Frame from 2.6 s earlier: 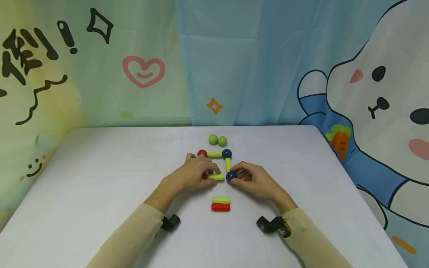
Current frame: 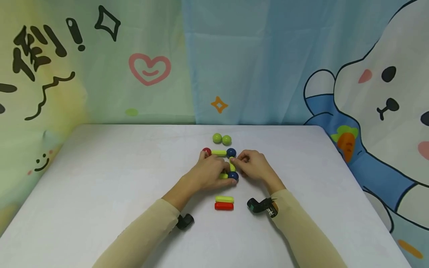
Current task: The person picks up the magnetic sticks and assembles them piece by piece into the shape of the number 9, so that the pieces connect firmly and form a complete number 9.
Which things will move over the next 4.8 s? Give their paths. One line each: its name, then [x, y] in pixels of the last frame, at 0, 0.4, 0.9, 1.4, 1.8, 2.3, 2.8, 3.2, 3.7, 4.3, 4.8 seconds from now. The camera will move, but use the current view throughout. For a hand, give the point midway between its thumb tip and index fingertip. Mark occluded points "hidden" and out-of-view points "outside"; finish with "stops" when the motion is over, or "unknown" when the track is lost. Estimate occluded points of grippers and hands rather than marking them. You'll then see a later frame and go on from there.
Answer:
left hand: [235, 179] [235, 178] [235, 178] [234, 178] [236, 176] [234, 176] [227, 169] [220, 168] [217, 168] stops
right hand: [239, 161] [237, 162] [238, 161] [239, 161] [237, 160] [237, 159] [240, 160] [240, 160] [240, 164] [234, 180] [232, 187]

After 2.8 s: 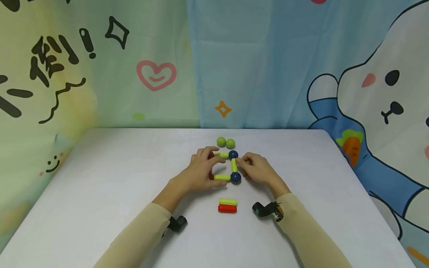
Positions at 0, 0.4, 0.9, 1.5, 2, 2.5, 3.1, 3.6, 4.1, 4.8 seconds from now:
yellow-green magnetic stick: [228, 202] [228, 202] [228, 202] [228, 202] [228, 202] [228, 202] [227, 202] [231, 201] [236, 199] [237, 194]
left hand: [231, 172] [223, 170] [220, 171] [219, 172] stops
right hand: [243, 163] [243, 163] [243, 167] [237, 183] [235, 189] [232, 193] [228, 196] [231, 199] [236, 199] [239, 194]

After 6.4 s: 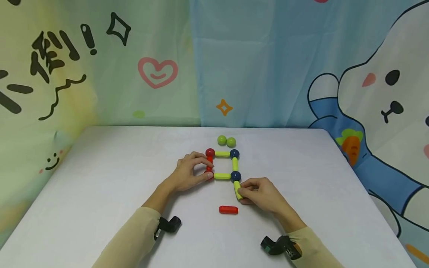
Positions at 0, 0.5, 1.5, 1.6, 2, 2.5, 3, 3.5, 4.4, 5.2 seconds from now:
right hand: [243, 188] [243, 187] [242, 187] [243, 186] [247, 176] [248, 158] [249, 146] [245, 139] [234, 140] [234, 141]

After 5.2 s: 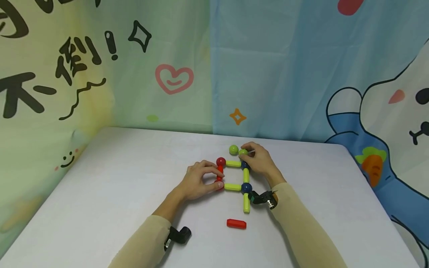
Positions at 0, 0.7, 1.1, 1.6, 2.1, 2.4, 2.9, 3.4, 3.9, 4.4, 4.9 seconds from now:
green magnetic ball: [243, 153] [256, 155] [261, 161] [268, 167] [271, 179] [270, 184] [272, 192] [272, 196] [269, 204] [270, 210] [264, 216]
left hand: [228, 180] [229, 179] [229, 180] [229, 179] [233, 181] [239, 186] [248, 191] [254, 193] [254, 198] stops
right hand: [246, 151] [256, 152] [262, 160] [269, 165] [273, 178] [272, 183] [274, 192] [274, 197] [272, 204] [272, 208] [267, 213]

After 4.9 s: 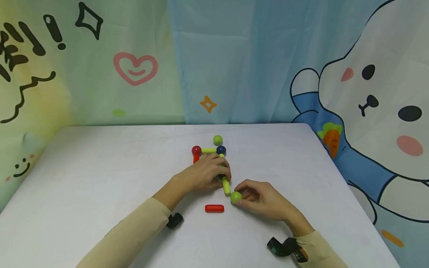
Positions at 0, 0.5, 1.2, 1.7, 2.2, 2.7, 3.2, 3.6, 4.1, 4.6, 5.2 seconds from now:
left hand: [231, 182] [231, 180] [233, 175] [235, 176] [235, 176] [233, 175] [228, 175] [222, 172] [215, 169] [209, 161] [218, 146]

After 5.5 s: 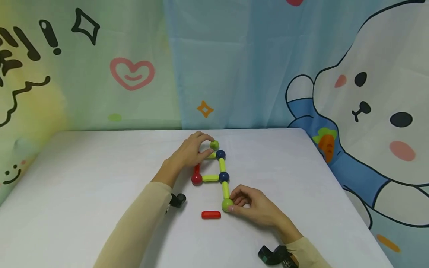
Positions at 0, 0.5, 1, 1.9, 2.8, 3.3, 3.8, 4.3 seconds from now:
green magnetic ball: [214, 145] [214, 145] [215, 144] [211, 140] [202, 140] [197, 146] [198, 156] [194, 166]
left hand: [218, 146] [223, 142] [223, 145] [220, 140] [211, 142] [207, 148] [208, 157] [204, 167]

